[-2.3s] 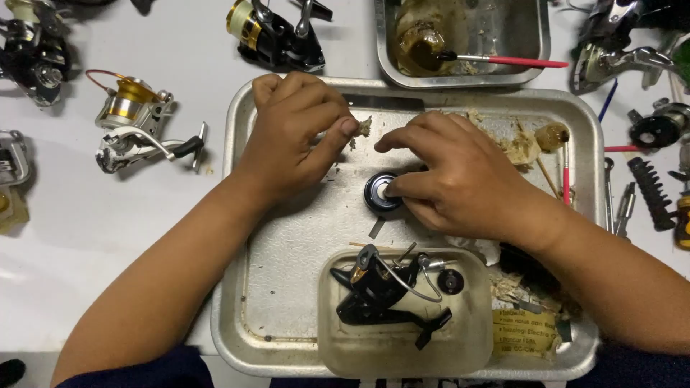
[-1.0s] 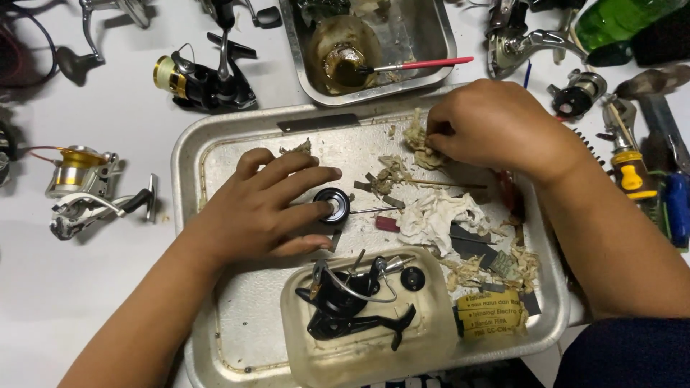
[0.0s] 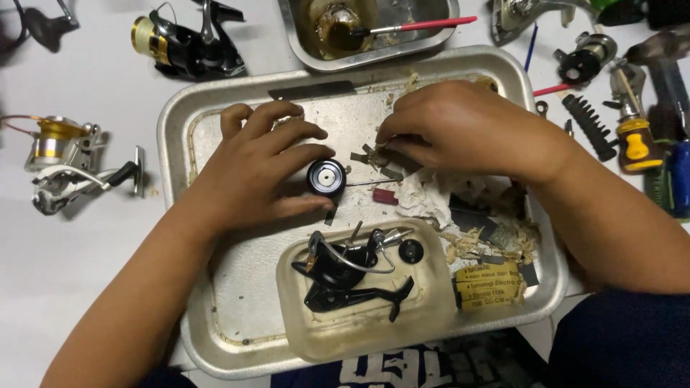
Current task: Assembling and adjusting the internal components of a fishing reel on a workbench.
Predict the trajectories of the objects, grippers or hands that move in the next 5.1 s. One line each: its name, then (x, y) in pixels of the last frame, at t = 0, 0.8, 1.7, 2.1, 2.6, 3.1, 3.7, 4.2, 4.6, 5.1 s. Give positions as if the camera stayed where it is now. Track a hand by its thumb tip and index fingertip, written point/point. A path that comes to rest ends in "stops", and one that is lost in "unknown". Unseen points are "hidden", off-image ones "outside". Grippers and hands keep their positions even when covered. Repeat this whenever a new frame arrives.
dark metal reel spool: (327, 178) (327, 178) (327, 178) (327, 178) (346, 98) (378, 78) (382, 89) (368, 87) (370, 91) (373, 97)
thin wire retaining clip: hidden hidden hidden hidden (400, 80) (400, 58) (388, 69) (372, 85) (381, 77) (386, 66)
left hand: (327, 209)/(327, 154) (329, 204)/(314, 158) (327, 200)/(312, 153) (329, 201)/(315, 154) (342, 129)/(344, 66) (385, 101)/(383, 29) (374, 93)/(384, 48) (363, 92)/(373, 63) (361, 96)/(370, 63) (363, 93)/(374, 70)
right hand: (391, 149)/(382, 147) (401, 274)/(413, 269) (399, 282)/(406, 274) (403, 275)/(409, 270) (405, 85)/(414, 73) (404, 57)/(412, 55) (394, 65)/(402, 69) (376, 80)/(381, 83) (388, 80)/(384, 78) (393, 70)/(392, 52)

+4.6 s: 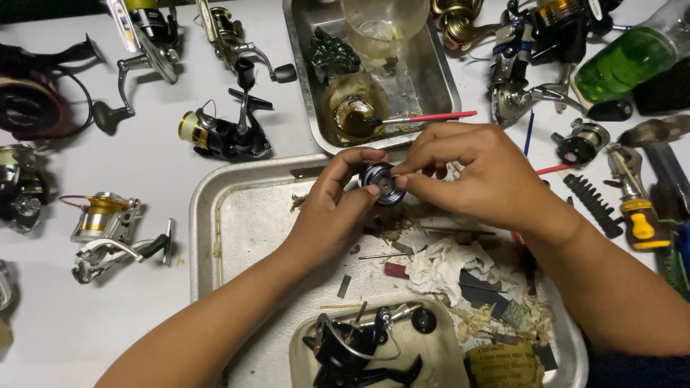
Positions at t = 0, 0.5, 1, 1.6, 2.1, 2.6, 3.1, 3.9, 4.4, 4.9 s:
dark metal reel spool: (383, 183) (386, 187) (386, 186) (383, 182) (384, 184) (383, 184) (359, 161) (363, 166) (377, 172) (379, 174)
thin wire retaining clip: (392, 178) (397, 165) (395, 178) (401, 173) (405, 169) (400, 177) hidden hidden (413, 179) (389, 180)
left hand: (375, 189)/(382, 160) (377, 186)/(386, 164) (377, 187)/(383, 159) (378, 186)/(378, 153) (375, 185)/(376, 155) (375, 186)/(376, 153) (349, 166)/(344, 134) (352, 170)/(349, 138) (373, 185)/(363, 144) (377, 191)/(364, 149)
right hand: (399, 180)/(395, 178) (403, 169)/(402, 155) (404, 178)/(405, 174) (403, 191)/(399, 179) (412, 172)/(410, 160) (405, 178)/(400, 171) (424, 233)/(422, 241) (462, 221)/(464, 234) (422, 175)/(416, 176) (398, 178)/(396, 180)

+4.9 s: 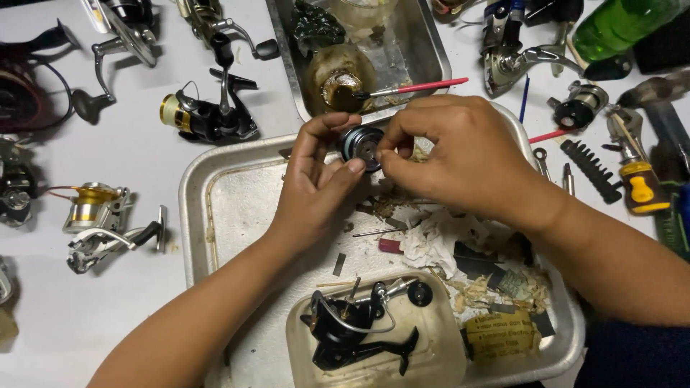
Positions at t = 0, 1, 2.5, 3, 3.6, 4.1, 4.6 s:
dark metal reel spool: (364, 148) (364, 153) (367, 158) (368, 162) (370, 164) (368, 160) (359, 149)
left hand: (362, 166)/(349, 123) (358, 161)/(355, 126) (360, 153)/(357, 115) (362, 155)/(374, 130) (365, 157)/(378, 137) (362, 154)/(372, 133) (345, 142)/(361, 118)
right hand: (384, 151)/(383, 153) (384, 155)/(383, 152) (379, 147)/(380, 147) (382, 153)/(384, 156) (381, 164)/(389, 162) (378, 160)/(385, 160) (376, 155)/(365, 145)

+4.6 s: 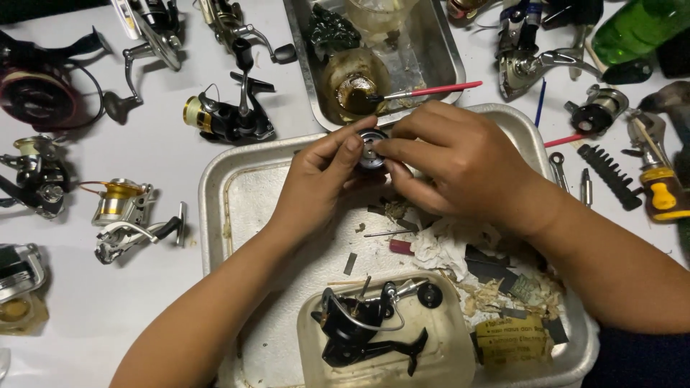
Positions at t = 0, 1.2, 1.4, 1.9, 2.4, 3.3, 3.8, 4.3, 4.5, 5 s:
dark metal reel spool: (371, 150) (381, 167) (382, 169) (369, 151) (369, 158) (352, 157) (357, 156) stops
screwdriver with translucent red handle: (402, 248) (402, 248) (402, 248) (402, 248) (402, 248) (402, 248) (402, 248) (406, 233) (449, 164) (514, 131)
crumpled white rag: (445, 244) (445, 244) (445, 244) (445, 244) (445, 244) (445, 244) (445, 244) (470, 227) (480, 220) (409, 217)
left hand: (358, 142)/(374, 119) (372, 156)/(389, 136) (374, 156)/(390, 137) (351, 139)/(373, 120) (348, 138)/(383, 130) (348, 152)/(361, 138) (350, 147)/(366, 135) (349, 145)/(370, 133) stops
right hand: (387, 156)/(376, 146) (393, 172)/(379, 156) (393, 172)/(381, 157) (392, 171)/(375, 147) (394, 156)/(388, 130) (485, 196)/(480, 193) (422, 245)/(427, 251) (400, 238)/(422, 247) (450, 175)/(444, 184) (551, 114)/(534, 94)

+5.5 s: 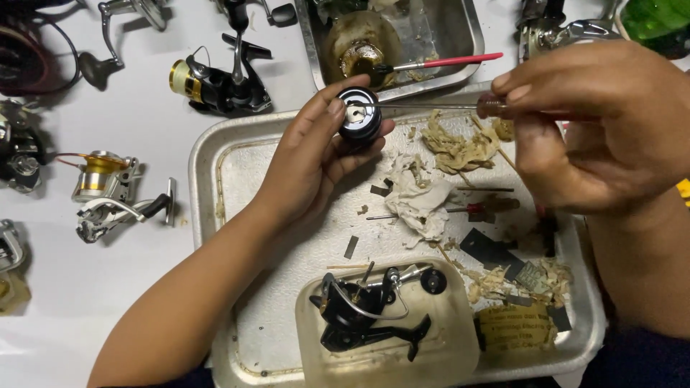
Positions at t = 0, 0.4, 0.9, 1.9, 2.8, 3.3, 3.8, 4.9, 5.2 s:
dark metal reel spool: (358, 114) (350, 109) (346, 101) (335, 94) (333, 90) (331, 93) (335, 93) (339, 103) (344, 123)
screwdriver with translucent red handle: (483, 106) (469, 115) (433, 124) (422, 123) (415, 118) (408, 112) (415, 116) (441, 108) (449, 110)
thin wire retaining clip: (357, 109) (350, 104) (346, 97) (336, 91) (333, 88) (331, 89) (335, 91) hidden hidden
left hand: (342, 107)/(365, 83) (338, 105)/(354, 82) (329, 103)/(339, 74) (321, 96)/(328, 66) (315, 94)/(324, 68) (309, 92)/(325, 67) (323, 96)/(324, 70) (332, 104)/(323, 64) (327, 95)/(359, 96)
right hand: (524, 110)/(514, 101) (497, 123)/(479, 121) (454, 146)/(438, 118) (439, 144)/(423, 116) (432, 136)/(416, 111) (433, 129)/(407, 104) (435, 133)/(418, 110) (454, 111)/(447, 99) (469, 103)/(454, 96)

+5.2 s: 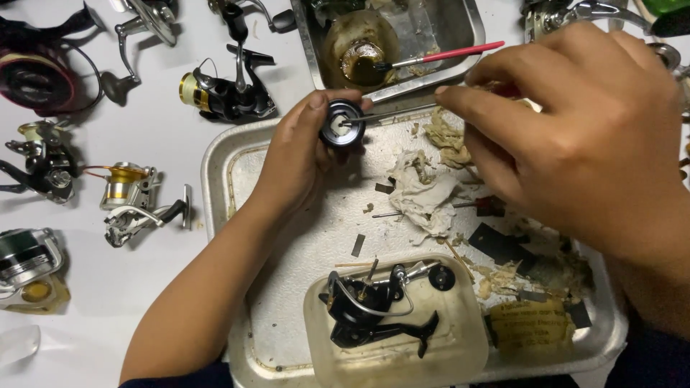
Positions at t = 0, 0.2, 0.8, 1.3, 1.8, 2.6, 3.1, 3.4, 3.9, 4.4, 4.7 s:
dark metal reel spool: (342, 124) (343, 140) (347, 168) (347, 164) (346, 146) (348, 157) (344, 165) (351, 172) (404, 150) (434, 145) (445, 196)
screwdriver with translucent red handle: (442, 105) (440, 118) (445, 143) (444, 147) (476, 158) hidden hidden hidden hidden hidden hidden
left hand: (322, 97)/(356, 96) (325, 96)/(376, 111) (344, 118)/(381, 116) (341, 120)/(373, 104) (333, 108)/(355, 86) (330, 114)/(365, 92) (301, 112)/(358, 76) (312, 130)/(377, 91) (353, 151)/(380, 89) (330, 193)/(342, 160) (299, 279)/(301, 246)
right hand: (462, 97)/(446, 90) (446, 120)/(437, 108) (445, 145)/(436, 141) (444, 154)/(438, 144) (492, 156)/(481, 147) (404, 174)/(373, 126) (358, 186)/(326, 135) (365, 200)/(340, 134) (416, 187)/(396, 120) (439, 174)/(426, 111) (451, 227)/(444, 161)

